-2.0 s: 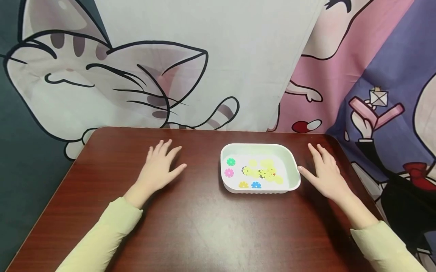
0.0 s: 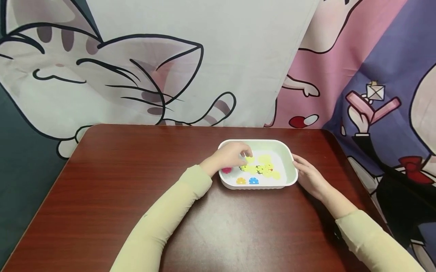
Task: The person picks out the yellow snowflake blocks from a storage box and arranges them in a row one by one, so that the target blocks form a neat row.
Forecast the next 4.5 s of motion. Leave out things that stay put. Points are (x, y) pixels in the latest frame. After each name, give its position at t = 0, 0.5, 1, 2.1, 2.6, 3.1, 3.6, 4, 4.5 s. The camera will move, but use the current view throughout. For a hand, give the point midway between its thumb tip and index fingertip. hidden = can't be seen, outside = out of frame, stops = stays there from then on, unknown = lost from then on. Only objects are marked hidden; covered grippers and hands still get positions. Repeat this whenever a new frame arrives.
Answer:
yellow snowflake block: (245, 168) (245, 168) (245, 166) (247, 164) (242, 150) (219, 143) (205, 159) (200, 164) (201, 167)
left hand: (248, 161) (247, 166) (246, 167) (247, 162) (242, 148) (218, 141) (203, 156) (199, 162) (198, 164)

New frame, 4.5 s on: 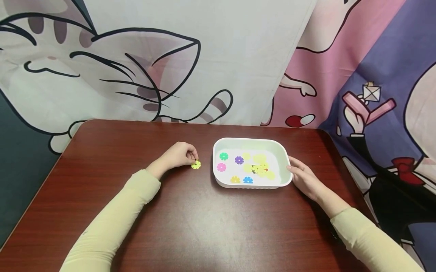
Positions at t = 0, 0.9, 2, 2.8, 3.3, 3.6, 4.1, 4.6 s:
yellow snowflake block: (247, 168) (247, 168) (247, 168) (248, 167) (248, 167) (248, 166) (249, 160) (241, 153)
left hand: (194, 162) (209, 150) (247, 157) (249, 167) (249, 166) (249, 163) (249, 156) (241, 150)

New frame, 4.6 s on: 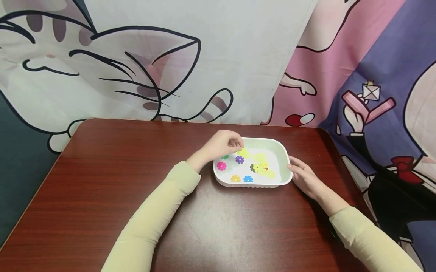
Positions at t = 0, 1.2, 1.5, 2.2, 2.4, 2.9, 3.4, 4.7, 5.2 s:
yellow snowflake block: (242, 152) (197, 150) (190, 154) (186, 163) stops
left hand: (241, 149) (195, 147) (187, 151) (183, 160) (183, 160) (183, 160) (188, 154) (245, 148) (255, 157)

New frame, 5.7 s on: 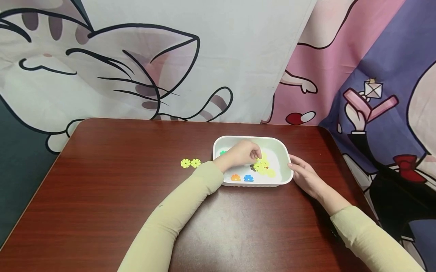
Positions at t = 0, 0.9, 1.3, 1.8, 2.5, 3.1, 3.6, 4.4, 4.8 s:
yellow snowflake block: (258, 167) (259, 165) (259, 167) (261, 159) (244, 147) (212, 144) (190, 149) (175, 159) (175, 162)
left hand: (257, 160) (259, 167) (260, 165) (262, 155) (241, 144) (209, 141) (187, 146) (172, 156) (172, 159)

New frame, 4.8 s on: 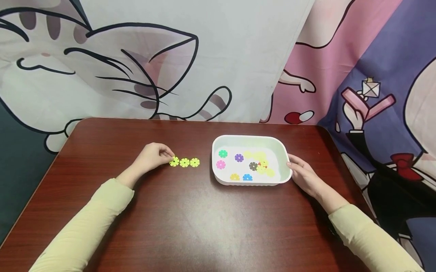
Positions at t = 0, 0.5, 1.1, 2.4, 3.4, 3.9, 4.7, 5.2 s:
left hand: (171, 158) (171, 159) (171, 160) (206, 143) (249, 152) (260, 160) (261, 168) (261, 170)

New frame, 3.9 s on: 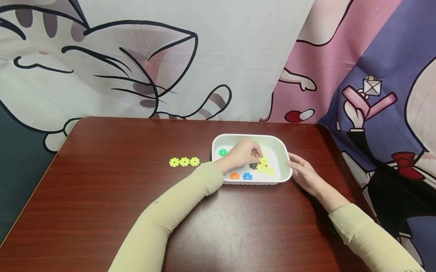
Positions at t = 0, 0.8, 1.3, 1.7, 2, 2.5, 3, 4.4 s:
yellow snowflake block: (262, 168) (262, 168) (262, 167) (262, 168) (262, 168) (261, 165) (257, 154) (188, 141)
left hand: (260, 159) (262, 167) (261, 169) (260, 167) (261, 166) (261, 162) (253, 151) (183, 139)

